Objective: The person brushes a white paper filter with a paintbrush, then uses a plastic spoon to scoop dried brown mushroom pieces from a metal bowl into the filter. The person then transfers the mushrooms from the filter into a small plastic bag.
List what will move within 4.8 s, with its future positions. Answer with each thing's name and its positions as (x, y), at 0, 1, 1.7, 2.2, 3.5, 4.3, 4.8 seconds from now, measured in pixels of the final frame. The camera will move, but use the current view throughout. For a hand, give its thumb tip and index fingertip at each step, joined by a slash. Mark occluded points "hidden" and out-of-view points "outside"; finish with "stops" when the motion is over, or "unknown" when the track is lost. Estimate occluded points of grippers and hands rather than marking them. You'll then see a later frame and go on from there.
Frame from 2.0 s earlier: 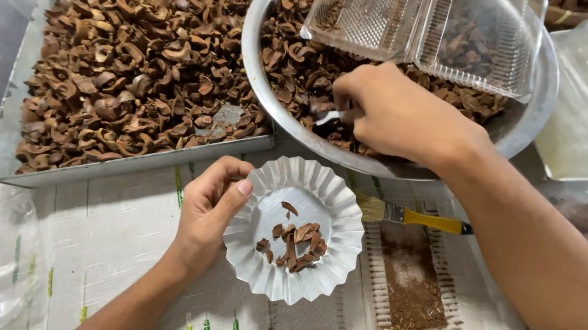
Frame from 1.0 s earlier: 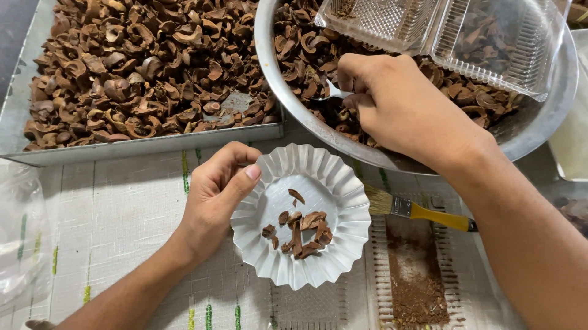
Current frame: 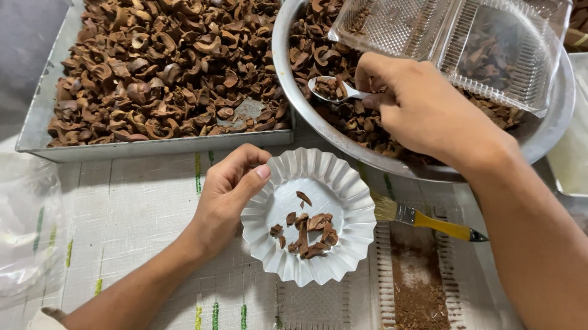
white plastic spoon: (352, 93) (384, 140) (376, 132) (367, 118) (355, 98) (393, 95) (355, 125)
right hand: (395, 104)/(372, 105) (442, 140)/(428, 147) (418, 131)/(400, 144) (401, 119)/(386, 134) (370, 104)/(367, 110) (417, 103)/(400, 110) (395, 131)/(372, 145)

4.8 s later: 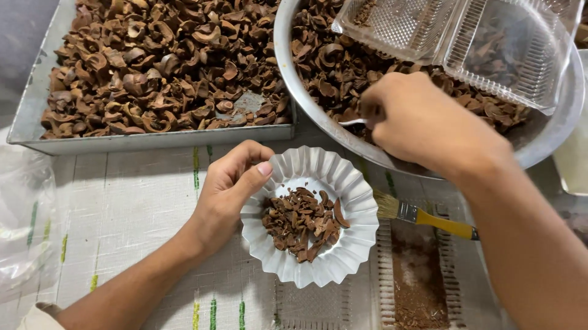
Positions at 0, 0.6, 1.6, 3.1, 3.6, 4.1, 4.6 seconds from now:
white plastic spoon: (358, 121) (362, 101) (353, 90) (351, 112) (358, 102) (356, 91) (358, 79)
right hand: (400, 128)/(375, 141) (390, 112)/(372, 115) (383, 99)/(365, 101) (389, 117)/(374, 126) (388, 106)/(376, 115) (386, 97)/(378, 106) (385, 85)/(372, 93)

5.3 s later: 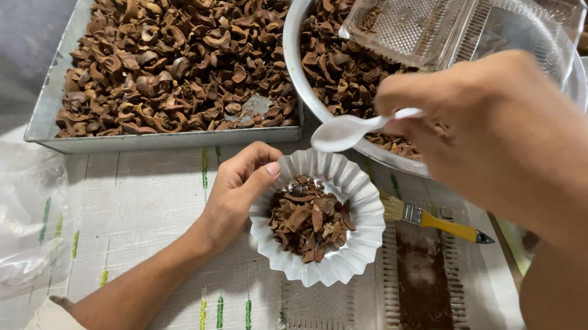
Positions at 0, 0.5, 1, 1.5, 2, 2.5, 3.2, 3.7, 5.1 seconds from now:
white plastic spoon: (372, 124) (386, 126) (380, 112) (377, 101) (377, 90) (371, 85) (383, 109) (369, 120) (361, 106)
right hand: (398, 117)/(401, 136) (413, 124)/(395, 132) (402, 107)/(395, 122) (398, 104)/(393, 113) (395, 92)/(387, 97) (386, 88)/(383, 94) (414, 122)/(394, 129) (412, 123)/(395, 134) (402, 114)/(371, 110)

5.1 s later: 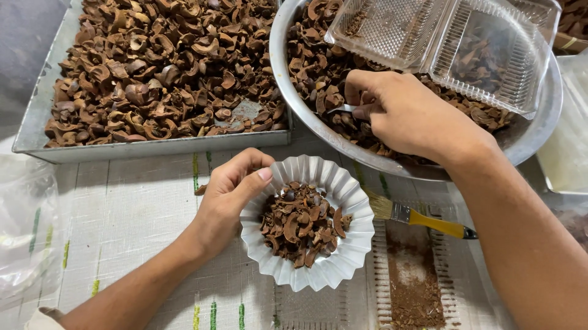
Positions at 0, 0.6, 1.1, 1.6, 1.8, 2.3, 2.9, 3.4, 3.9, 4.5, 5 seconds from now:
white fluted filter cup: (307, 223) (307, 218) (306, 221) (305, 223) (306, 224) (305, 225) (304, 221) (289, 203) (183, 147) (141, 119) (255, 206)
white plastic spoon: (346, 108) (357, 95) (333, 149) (367, 133) (348, 120) (350, 105) (355, 86) (331, 144) (375, 157) (183, 208) (340, 199)
left hand: (268, 171)/(279, 180) (266, 168)/(277, 178) (267, 170)/(277, 177) (266, 171)/(276, 179) (266, 172)/(277, 180) (266, 173)/(277, 181) (264, 170)/(274, 178) (243, 158)/(254, 161) (119, 87)/(143, 93) (46, 65)/(29, 112) (195, 146)/(200, 157)
right hand: (386, 115)/(356, 112) (403, 102)/(367, 107) (390, 153)/(378, 163) (410, 137)/(394, 148) (386, 125)/(374, 134) (381, 108)/(371, 123) (378, 92)/(370, 99) (362, 142)/(383, 163) (391, 205)/(392, 200) (230, 192)/(209, 203) (335, 214)/(296, 189)

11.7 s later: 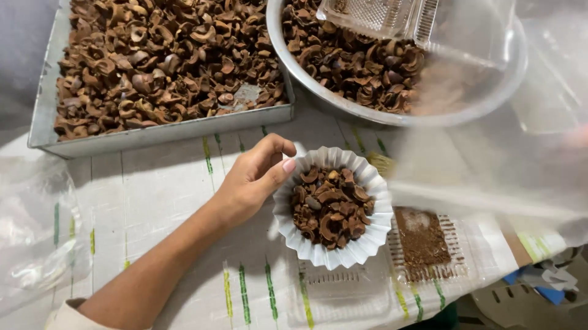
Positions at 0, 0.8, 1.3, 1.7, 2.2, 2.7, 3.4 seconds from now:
white fluted filter cup: (332, 206) (348, 221) stops
white plastic spoon: hidden (419, 101) (401, 141) (375, 148) (494, 121) (471, 158) (392, 131)
small clear plastic zip bag: (478, 156) (327, 123) (312, 172) (307, 172) (289, 108) (311, 131) (285, 119)
left hand: (291, 161)/(298, 156) (301, 175)/(265, 138) (300, 204)/(340, 158) (344, 197)/(291, 198) (325, 148)/(293, 65) (323, 176)/(319, 104) (307, 171)/(279, 85)
right hand: (533, 194)/(519, 205) (354, 126)/(354, 135) (351, 179)/(341, 186) (336, 188)/(326, 196) (414, 135)/(384, 125) (378, 163)/(363, 144) (418, 144)/(399, 145)

